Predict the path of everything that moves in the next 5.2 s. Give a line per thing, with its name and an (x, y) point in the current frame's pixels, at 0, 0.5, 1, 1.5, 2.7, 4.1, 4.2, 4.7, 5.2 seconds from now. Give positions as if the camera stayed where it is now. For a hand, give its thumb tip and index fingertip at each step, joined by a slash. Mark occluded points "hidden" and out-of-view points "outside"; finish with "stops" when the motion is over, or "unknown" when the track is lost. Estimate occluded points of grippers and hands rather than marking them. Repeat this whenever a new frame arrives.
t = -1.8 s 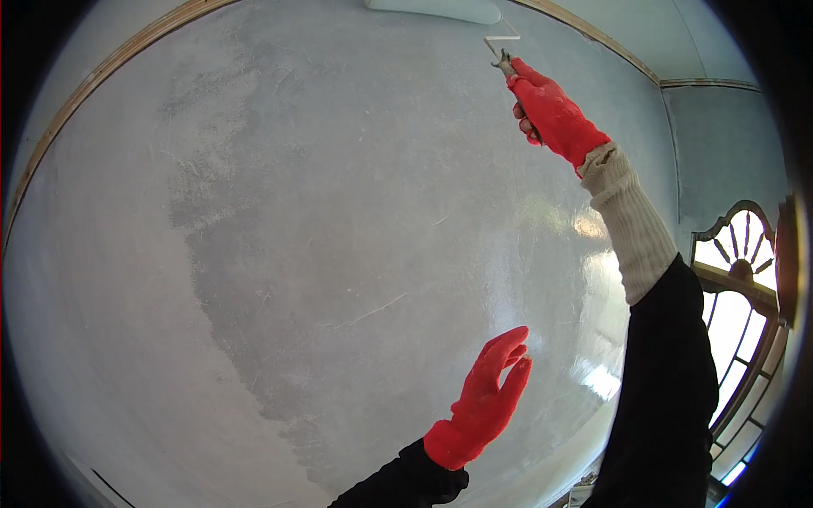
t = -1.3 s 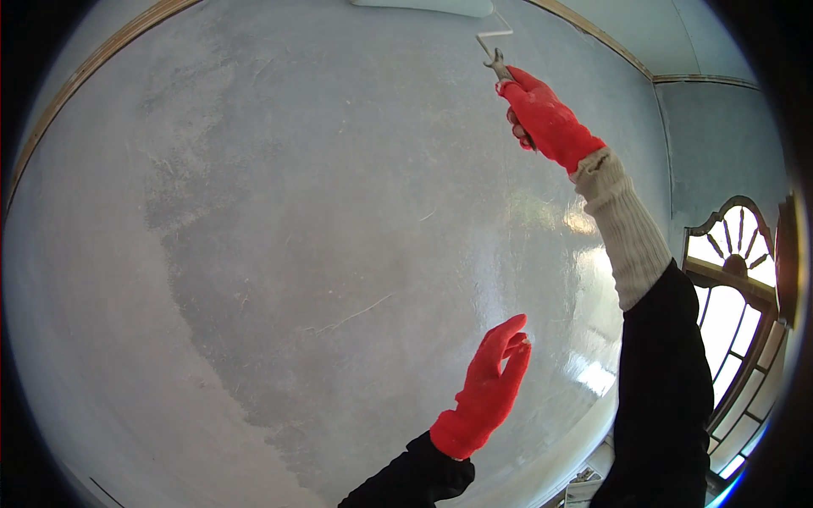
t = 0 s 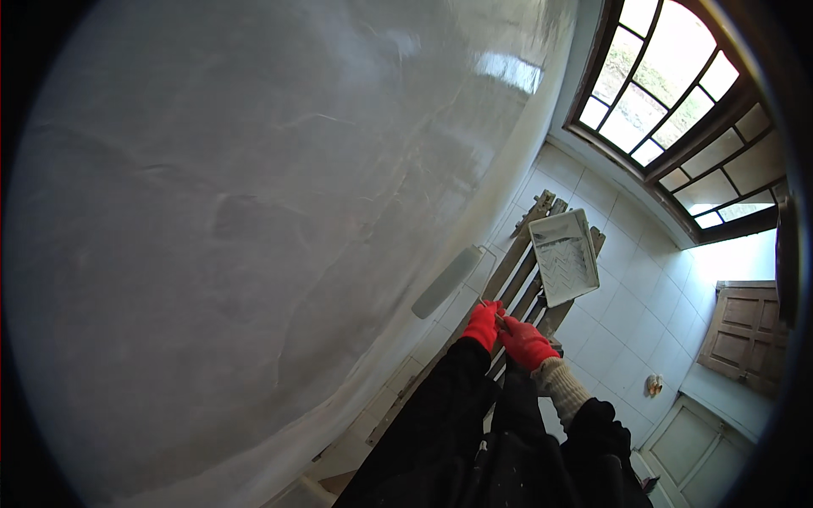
paint roller: (447, 282) (433, 272) (408, 253) (291, 162) hidden (459, 262) (456, 267) (445, 254) (391, 192)
left hand: (490, 298)/(490, 298) (485, 285)/(481, 285) (495, 282)/(485, 273) (503, 222)/(468, 188) unknown
right hand: (499, 328)/(502, 320) (496, 311)/(495, 298) (510, 319)/(506, 293) (514, 279)/(501, 232) unknown

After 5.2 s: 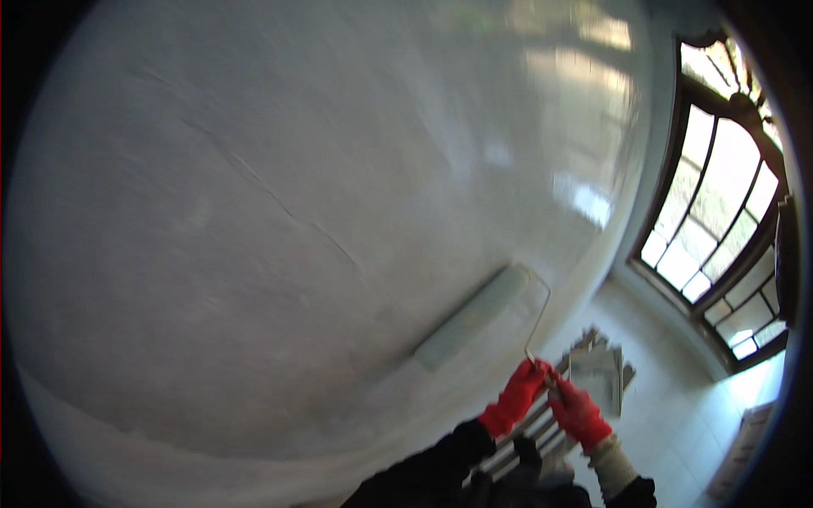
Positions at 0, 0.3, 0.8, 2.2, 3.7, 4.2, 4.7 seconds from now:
paint roller: (473, 317) (426, 196) hidden (465, 400) (422, 349) (166, 102) hidden
left hand: (538, 366)/(544, 366) (545, 294)/(560, 293) unknown
right hand: (551, 400)/(552, 374) (562, 353)/(563, 310) unknown

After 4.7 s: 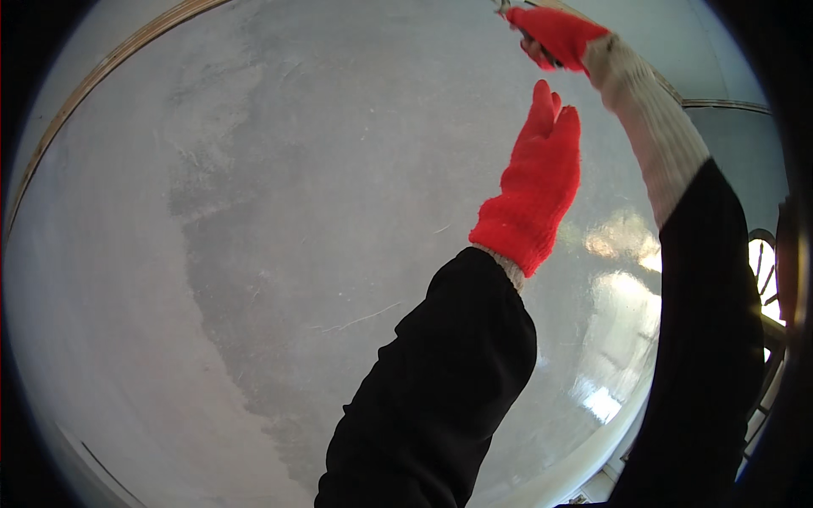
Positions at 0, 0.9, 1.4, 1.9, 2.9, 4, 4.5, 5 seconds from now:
paint roller: (502, 6) (485, 482) outside outside (456, 322) (412, 133) (399, 97) (409, 122)
left hand: (576, 111)/(541, 91) outside outside outside (525, 419)/(528, 411) (513, 234)/(525, 237) (512, 193)/(532, 226) (520, 225)/(529, 251)
right hand: (509, 16)/(528, 37) outside outside outside (526, 442)/(529, 412) (524, 270)/(525, 236) (503, 244)/(510, 207) (503, 273)/(512, 229)

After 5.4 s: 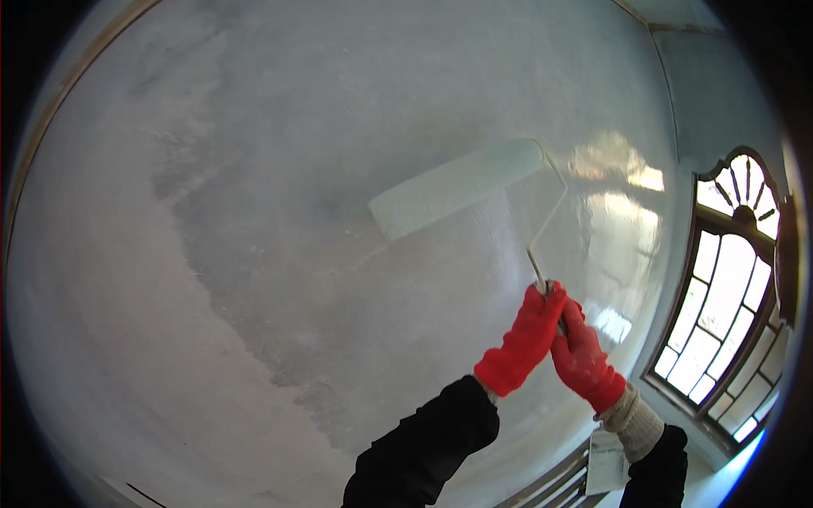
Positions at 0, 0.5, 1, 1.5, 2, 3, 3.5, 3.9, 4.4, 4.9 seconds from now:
paint roller: (456, 188) (515, 428) (497, 460) (497, 440) (503, 342) outside (507, 372) (482, 464) (472, 456) (475, 402)
left hand: (561, 291)/(564, 295) (565, 467)/(571, 470) (531, 481)/(537, 485) (535, 471)/(539, 474) (557, 401)/(560, 398) (539, 239)/(520, 207) (564, 446)/(571, 435) (521, 499)/(521, 501) (496, 502)/(489, 501) (522, 462)/(525, 454)
right hand: (558, 334)/(558, 290) (561, 478)/(564, 459) (530, 483)/(531, 476) (539, 477)/(538, 466) (560, 420)/(560, 400) outside (568, 449)/(568, 432) (514, 499)/(517, 494) (506, 490)/(510, 483) (526, 467)/(528, 448)

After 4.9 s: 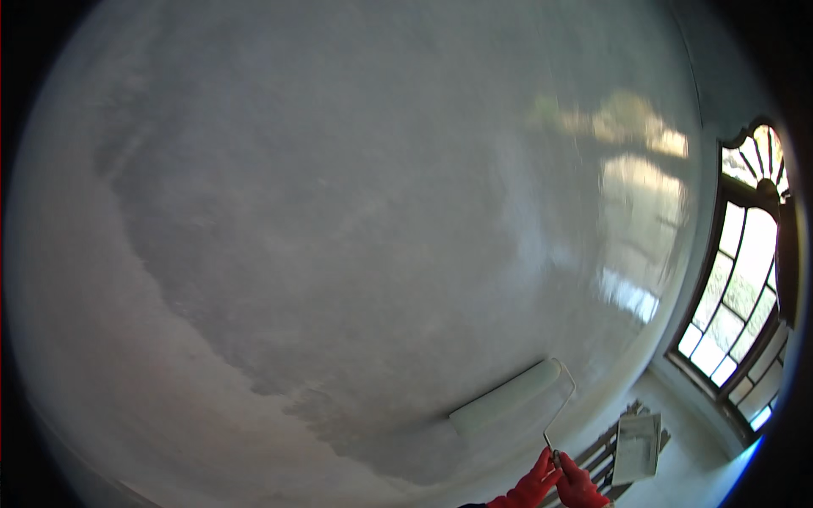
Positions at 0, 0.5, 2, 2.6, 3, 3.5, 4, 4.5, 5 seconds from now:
paint roller: (506, 398) (401, 14) (491, 474) (477, 461) (482, 425) (376, 124) outside outside outside
left hand: (555, 464)/(559, 455) (612, 330)/(576, 252) outside (505, 507)/(506, 497) (527, 492)/(534, 471) (537, 390)/(529, 337) (445, 424)/(414, 365) (464, 414)/(450, 343) (475, 418)/(467, 358)
right hand: (562, 473)/(565, 451) (603, 160)/(588, 115) outside (513, 501)/(515, 499) (529, 498)/(532, 481) (563, 304)/(557, 263) outside (362, 17)/(399, 51) (389, 74)/(422, 99)

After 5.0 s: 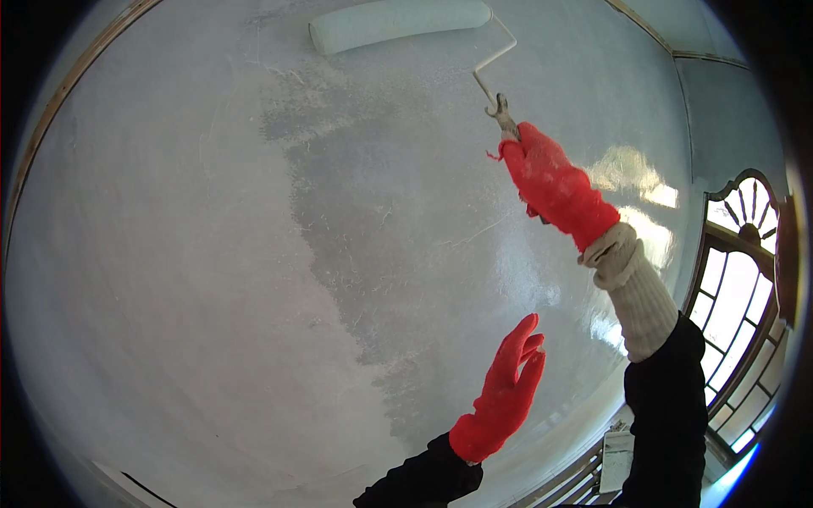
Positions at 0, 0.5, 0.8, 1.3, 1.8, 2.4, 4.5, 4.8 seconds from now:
paint roller: (400, 22) (408, 55) (479, 265) (506, 447) (492, 478) (491, 451) (532, 397) (483, 482)
left hand: (534, 356)/(527, 319) (542, 353)/(535, 324) (558, 371)/(555, 345) (542, 474)/(549, 476) (509, 507)/outside (525, 486)/(524, 487) (562, 487)/(567, 467) outside/(526, 503)
right hand: (508, 153)/(517, 169) (520, 195)/(526, 203) (569, 387)/(569, 381) (560, 502)/(560, 500) outside (535, 500)/(536, 497) (583, 482)/(582, 467) outside

